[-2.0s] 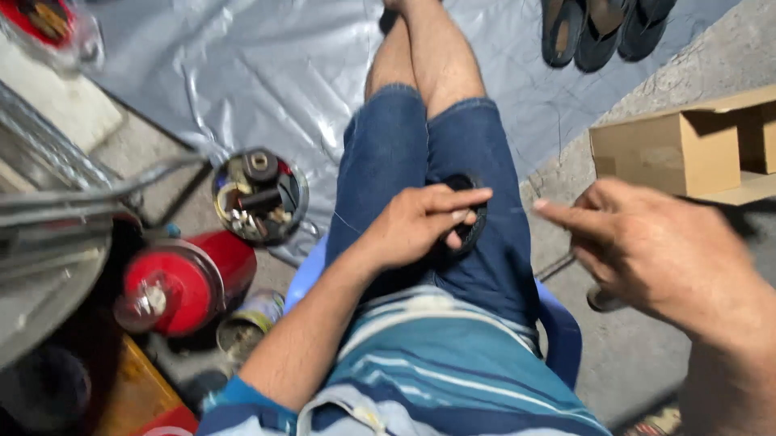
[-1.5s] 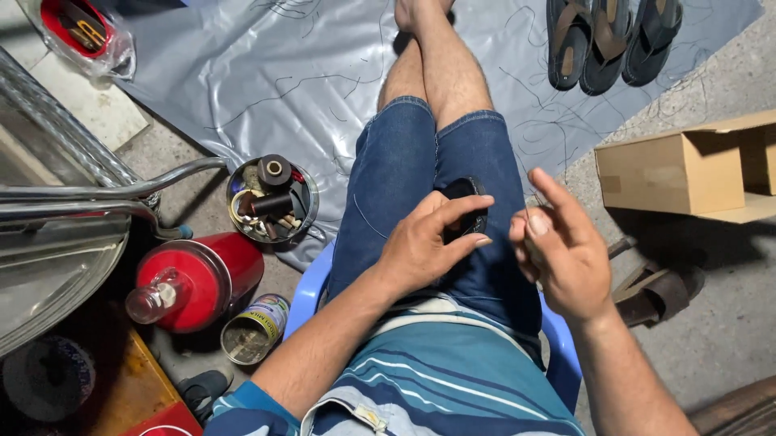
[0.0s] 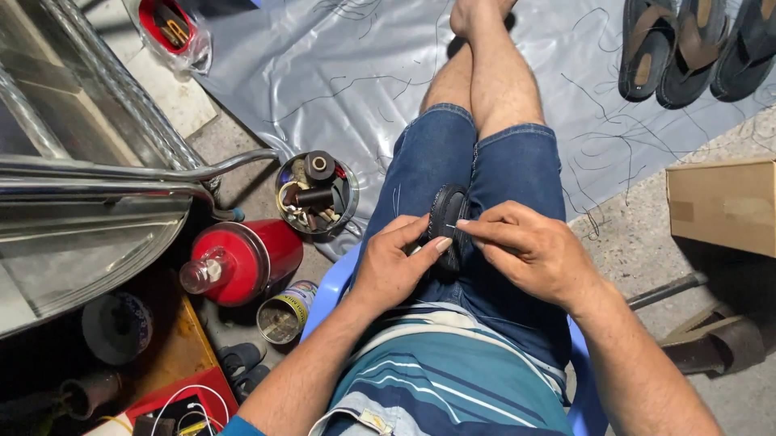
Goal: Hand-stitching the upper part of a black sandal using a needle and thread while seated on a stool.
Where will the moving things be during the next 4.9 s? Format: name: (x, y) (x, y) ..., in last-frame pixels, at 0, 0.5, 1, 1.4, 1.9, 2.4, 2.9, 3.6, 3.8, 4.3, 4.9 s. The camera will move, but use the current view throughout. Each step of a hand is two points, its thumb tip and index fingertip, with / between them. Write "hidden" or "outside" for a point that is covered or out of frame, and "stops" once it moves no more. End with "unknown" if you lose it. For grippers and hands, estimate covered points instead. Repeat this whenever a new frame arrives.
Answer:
black sandal with stitched edge: (450, 224) (445, 224) (444, 213) (437, 208) (432, 208) (440, 207) (442, 224) (442, 224) (442, 224) (442, 224) (448, 235)
wooden-handled stitching awl: (458, 226) (449, 225) hidden hidden hidden hidden (440, 221) (434, 214) (435, 214) (434, 214) hidden
thin pale sewing thread: (396, 200) (396, 200) (396, 200) (396, 200) (396, 200) (396, 200) (411, 226) (425, 234) (428, 232) (433, 221) (439, 241)
left hand: (445, 243)/(437, 213) (442, 241)/(436, 210) (440, 235)/(437, 205) (436, 231)/(434, 204) (432, 226)/(433, 206) (447, 236)/(440, 205) (369, 230)/(373, 218) (395, 247)/(400, 242) (399, 260)/(403, 254) (415, 219)/(397, 195) (423, 245)/(431, 215)
right hand: (480, 241)/(462, 225) (472, 235)/(451, 221) (469, 233)/(451, 216) (455, 217)/(439, 213) (447, 213)/(431, 206) (451, 216)/(444, 207) (457, 236)/(452, 225) (446, 230)/(441, 219) (447, 231)/(444, 220) (448, 229)/(441, 219) (470, 261)/(456, 241)

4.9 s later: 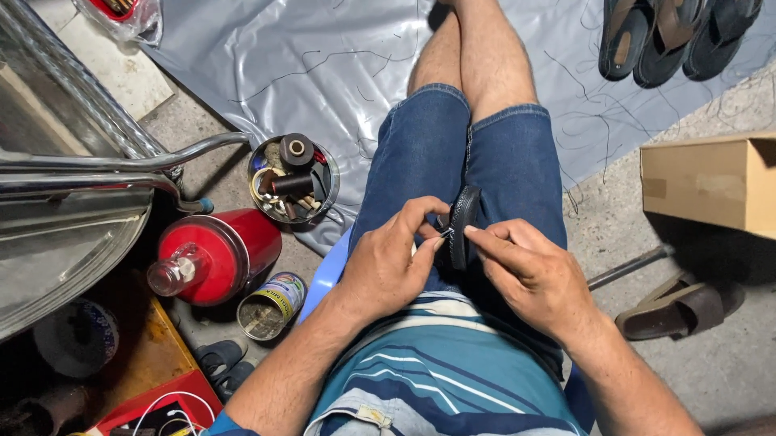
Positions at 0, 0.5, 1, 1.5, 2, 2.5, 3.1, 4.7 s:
black sandal with stitched edge: (460, 228) (473, 218) (477, 222) (476, 218) (477, 218) (477, 216) (478, 217) (429, 224)
wooden-handled stitching awl: hidden hidden hidden (515, 251) (514, 253) (513, 257) (522, 273) hidden
thin pale sewing thread: (444, 233) (474, 227) (501, 222) (492, 218) (496, 219) (493, 220) (494, 218) hidden
left hand: (434, 239)/(443, 207) (472, 258)/(490, 223) (490, 256)/(506, 212) (484, 248)/(478, 177) (486, 251)/(477, 178) (486, 251)/(477, 181) (482, 250)/(474, 182) (438, 216)/(436, 190)
right hand: (482, 253)/(468, 233) (510, 272)/(486, 233) (538, 273)/(519, 227) (517, 257)/(520, 213) (515, 259)/(513, 219) (517, 258)/(513, 217) (530, 233)/(509, 204) (666, 331)/(651, 292)

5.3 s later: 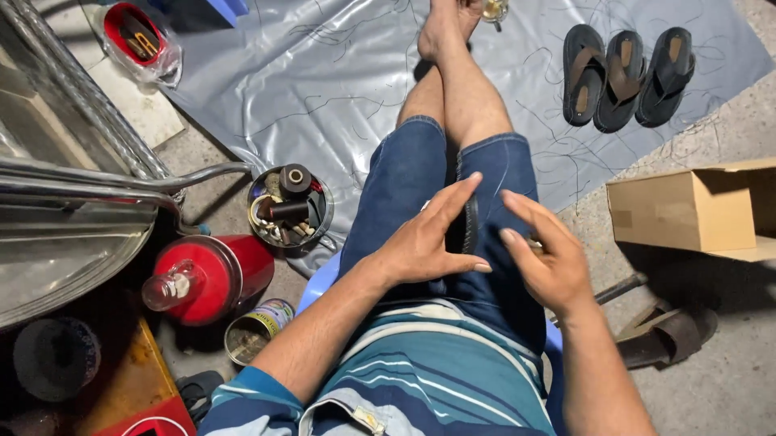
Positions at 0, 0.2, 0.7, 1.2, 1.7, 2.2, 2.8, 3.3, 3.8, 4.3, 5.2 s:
black sandal with stitched edge: (463, 228) (472, 232) (477, 226) (466, 192) (474, 191) (482, 192) (481, 191) (481, 192) (467, 214) stops
wooden-handled stitching awl: (533, 246) (519, 248) (535, 253) (521, 228) (506, 204) hidden hidden hidden (539, 240) stops
left hand: (487, 275)/(478, 177) (491, 277)/(484, 187) (488, 267)/(494, 185) (484, 225)/(470, 201) (492, 221)/(488, 205) (504, 221)/(504, 208) (503, 216)/(507, 208) (506, 216)/(510, 204) (425, 232)/(432, 224) (435, 280)/(441, 286) (456, 296)/(464, 283)
right hand: (502, 237)/(505, 206) (493, 239)/(491, 215) (507, 245)/(506, 243) (570, 209)/(564, 188) (536, 224)/(508, 200) (554, 227)/(520, 201) (535, 216)/(522, 206) (522, 206)/(516, 197) (502, 284)/(502, 270) (478, 319)/(471, 315) (516, 302)/(503, 306)

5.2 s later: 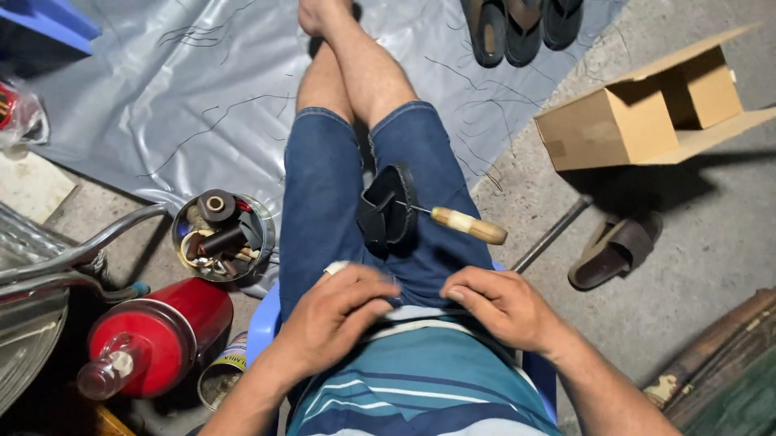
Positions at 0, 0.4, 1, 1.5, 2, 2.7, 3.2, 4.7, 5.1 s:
thin pale sewing thread: hidden (411, 296) (313, 253) (431, 284) (424, 272) (391, 249) (447, 278) (415, 276) (402, 252)
left hand: (387, 309)/(395, 290) (356, 289)/(369, 288) (65, 243)/(69, 235) (418, 293)/(429, 272) (340, 292)/(349, 291) (257, 246)/(267, 237) (375, 288)/(387, 255) (404, 299)/(410, 283) (395, 266)/(398, 248)
right hand: (453, 292)/(444, 298) (464, 294)/(448, 291) (567, 257)/(558, 260) (450, 286)/(444, 284) (494, 272)/(490, 274) (510, 268)/(500, 271) (516, 301)/(504, 302) (428, 272)/(435, 270) (410, 257)/(419, 256)

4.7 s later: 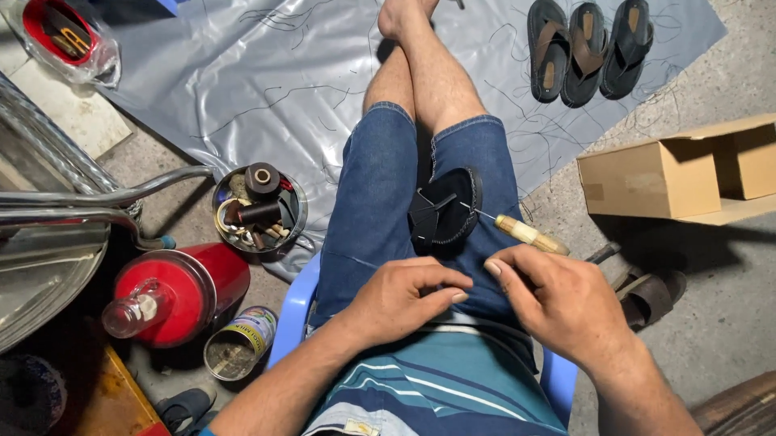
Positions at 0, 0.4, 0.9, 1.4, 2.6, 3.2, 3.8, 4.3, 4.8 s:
black sandal with stitched edge: (446, 210) (446, 210) (446, 210) (460, 203) (445, 214) stops
wooden-handled stitching awl: (524, 233) (524, 233) (524, 233) (480, 210) hidden hidden (468, 240) hidden hidden
thin pale sewing thread: (478, 271) (470, 246) (470, 223) (460, 200) (485, 208) (459, 279) (410, 303) (426, 247) (452, 242)
left hand: (464, 291)/(471, 277) (459, 259)/(463, 243) (454, 228)/(462, 223) (458, 207)/(446, 192) (303, 218)/(295, 196) (418, 313)/(441, 296) (373, 336)/(401, 322) (337, 306)/(353, 290) (376, 300)/(383, 307)
right hand: (494, 269)/(498, 269) (482, 251)/(488, 252) (479, 231)/(486, 230) (500, 232)/(486, 198) (674, 270)/(624, 231) (569, 292)/(475, 255) (422, 288)/(385, 222) (597, 147)/(611, 96) (581, 116)/(567, 115)

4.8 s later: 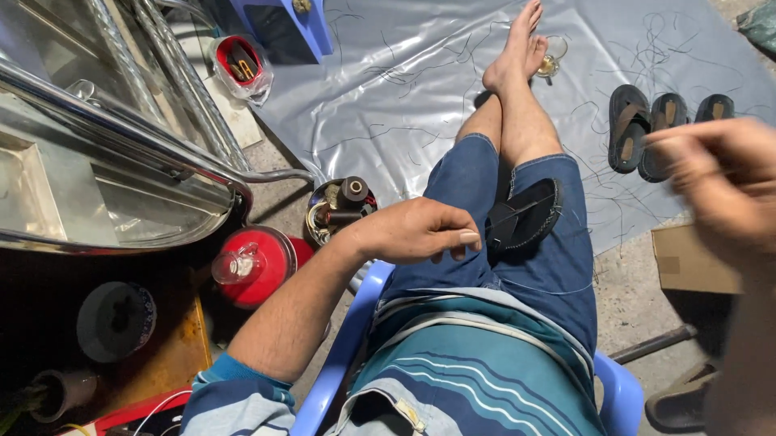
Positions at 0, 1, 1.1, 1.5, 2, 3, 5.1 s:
thin pale sewing thread: (540, 220) (491, 184) (481, 181) (481, 205) (458, 227) (465, 234) (508, 210)
left hand: (476, 238)/(476, 254) (376, 185)/(386, 184) (373, 186)/(383, 186) (332, 189)/(341, 187) (261, 211)/(269, 206) (380, 232)/(389, 239) (335, 200)/(316, 195)
right hand: (667, 140)/(654, 140) (538, 33)/(541, 22) unknown

